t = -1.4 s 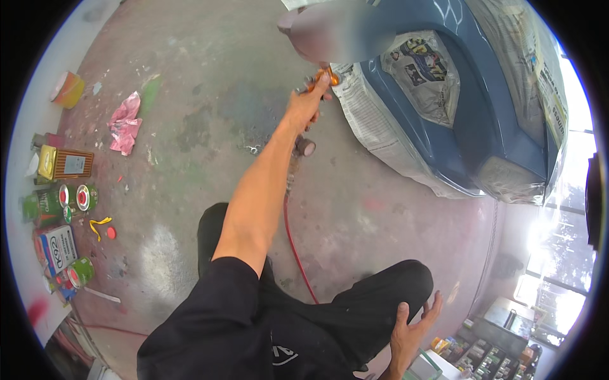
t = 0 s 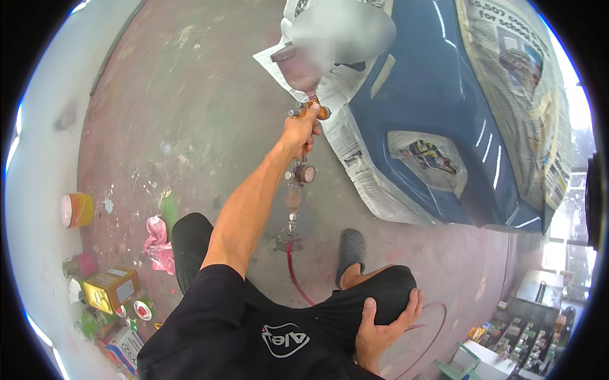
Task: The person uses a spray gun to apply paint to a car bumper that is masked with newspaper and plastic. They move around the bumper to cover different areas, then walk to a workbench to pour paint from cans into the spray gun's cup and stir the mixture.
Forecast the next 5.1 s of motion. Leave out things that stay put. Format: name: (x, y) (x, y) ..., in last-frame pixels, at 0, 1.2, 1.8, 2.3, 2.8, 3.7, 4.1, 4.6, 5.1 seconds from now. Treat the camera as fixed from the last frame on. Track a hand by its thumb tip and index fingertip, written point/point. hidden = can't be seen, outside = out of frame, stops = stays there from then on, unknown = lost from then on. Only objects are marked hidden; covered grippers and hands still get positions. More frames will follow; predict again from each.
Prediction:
orange spray gun with paint cup: (312, 107) (325, 15) (315, 119) (345, 176) (330, 106) (335, 73) (375, 127) (337, 36) (399, 119)
red air hose: (293, 275) (329, 250) (295, 273) (248, 270) (265, 261) (259, 255) (262, 264) (258, 248) (265, 266)
left hand: (317, 103)/(318, 120) outside/(340, 9) (325, 125)/(319, 135) (350, 180)/(332, 190) (340, 116)/(329, 123) (347, 80)/(334, 96) (384, 131)/(363, 148) (354, 45)/(338, 65) (410, 125)/(387, 142)
right hand: (369, 302)/(415, 290) (375, 303)/(421, 298) (367, 310)/(415, 306) (364, 306)/(411, 302) (363, 306)/(411, 302) (365, 308)/(411, 303) (364, 304)/(410, 298) stops

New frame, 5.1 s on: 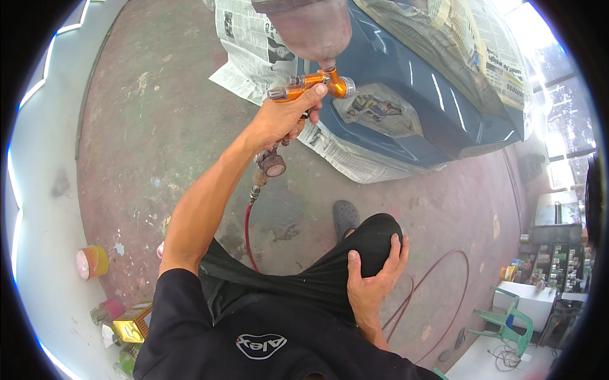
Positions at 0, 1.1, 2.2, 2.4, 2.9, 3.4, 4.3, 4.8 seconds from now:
orange spray gun with paint cup: (314, 84) (325, 61) (316, 5) (356, 38) outside outside (395, 40) (324, 78)
red air hose: (247, 237) (238, 233) (225, 236) (226, 234) (213, 225) (221, 215) (244, 229) (320, 232)
left hand: (322, 83)/(314, 105) (338, 59)/(319, 86) (332, 7)/(307, 33) (374, 38)/(344, 65) outside outside (404, 44)/(369, 60) (322, 87)/(315, 86)
right hand: (353, 253)/(395, 236) (352, 252)/(394, 233) (351, 255)/(393, 236) (347, 254)/(389, 235) (349, 254)/(390, 234) (354, 256)/(394, 236) (346, 250)/(387, 231) (368, 254)/(395, 225)

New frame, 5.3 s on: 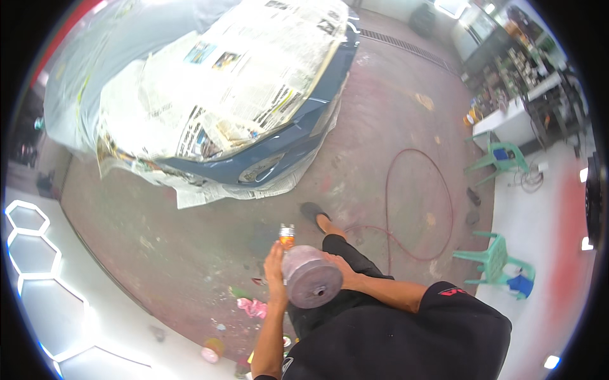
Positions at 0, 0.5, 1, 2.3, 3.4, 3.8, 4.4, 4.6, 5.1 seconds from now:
orange spray gun with paint cup: (290, 255) (394, 249) (525, 226) (511, 42) (417, 24) (384, 52) (368, 54) (367, 47) (368, 25)
red air hose: (387, 204) (437, 213) (476, 241) (480, 121) (449, 93) (415, 97) (400, 93) (402, 90) (399, 77)
left hand: (293, 262)/(280, 244) (397, 273)/(391, 235) (536, 258)/(521, 250) (432, 176)/(427, 179) (472, 165)/(481, 169) (448, 150)/(452, 152) (414, 127)/(415, 134) (410, 121)/(410, 125) (406, 115)/(405, 116)
right hand: (315, 280)/(315, 252) (382, 261)/(382, 241) (523, 225)/(516, 219) (517, 44)/(505, 42) (418, 24)/(414, 30) (387, 51)/(383, 57) (371, 53)/(366, 59) (369, 46)/(366, 51) (368, 28)/(364, 30)

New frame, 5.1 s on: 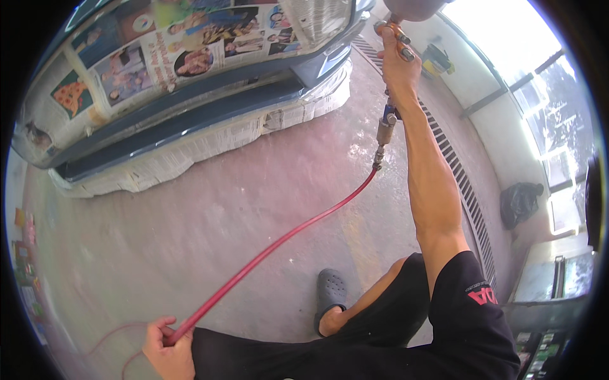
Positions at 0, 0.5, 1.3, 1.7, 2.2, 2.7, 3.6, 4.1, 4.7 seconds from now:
orange spray gun with paint cup: (395, 34) (279, 82) (81, 144) (65, 170) (81, 167) (88, 175) (81, 175) (102, 180) (300, 116)
red air hose: (271, 249) (188, 310) (115, 341) (102, 332) (91, 329) (86, 327) (84, 304) (91, 303) (161, 273)
left hand: (177, 324)/(165, 321) (150, 369)/(150, 373) outside outside outside outside outside outside (149, 344)/(150, 344)
right hand: (385, 33)/(380, 46) (271, 83)/(274, 88) (71, 154)/(89, 156) (59, 175)/(73, 172) (76, 168)/(85, 177) (83, 175)/(90, 184) (78, 175)/(84, 183) (98, 180)/(102, 187) (284, 118)/(293, 121)

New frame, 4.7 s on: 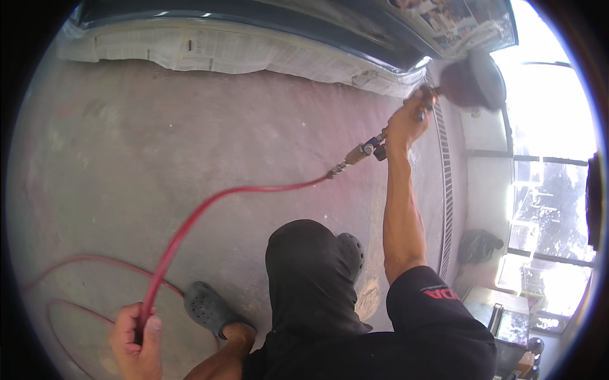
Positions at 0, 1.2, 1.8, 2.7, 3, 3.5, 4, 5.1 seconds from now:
orange spray gun with paint cup: (424, 97) (389, 80) (392, 88) (374, 55) (304, 10) outside hidden (387, 59)
red air hose: (211, 199) (316, 233) (298, 260) (316, 264) (280, 278) (173, 274) (142, 272) (360, 250)
left hand: (150, 316)/(147, 314) (268, 299)/(261, 289) (266, 303)/(260, 293) (263, 314)/(261, 300) (226, 325)/(229, 313) (174, 335)/(175, 325) (168, 334)/(170, 324) (270, 312)/(268, 296)
right hand: (414, 90)/(408, 94) (379, 87)/(389, 88) (385, 92)/(391, 99) (366, 61)/(373, 66) (291, 20)/(313, 33) (115, 8)/(153, 2) unknown

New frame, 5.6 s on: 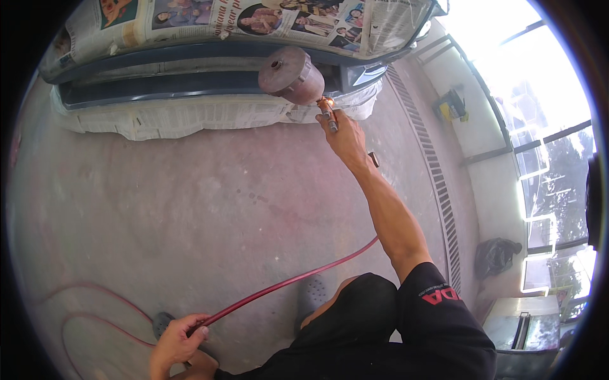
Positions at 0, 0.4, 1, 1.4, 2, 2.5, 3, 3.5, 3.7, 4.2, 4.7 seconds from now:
orange spray gun with paint cup: (326, 108) (347, 114) (219, 103) (127, 105) (61, 115) (112, 113) (258, 122) (324, 118) (334, 116) (204, 101) (94, 110)
red air hose: (290, 280) (287, 284) (179, 308) (131, 309) (90, 294) (107, 302) (148, 308) (168, 278) (156, 261) (98, 295) (53, 303)
left hand: (206, 330)/(208, 319) (200, 333)/(205, 322) (144, 365)/(143, 356) (141, 377)/(143, 371) (145, 378)/(149, 371) outside/(128, 379) (113, 370)/(110, 362) (95, 368)/(90, 357) (106, 379)/(95, 366) outside outside
right hand: (320, 116)/(332, 120) (339, 119)/(347, 126) (208, 116)/(226, 126) (118, 118)/(137, 122) (57, 128)/(66, 123) (103, 127)/(119, 130) (244, 124)/(246, 133) (331, 122)/(310, 121) (338, 116)/(315, 118) (209, 101)/(192, 115) (93, 107)/(92, 124)

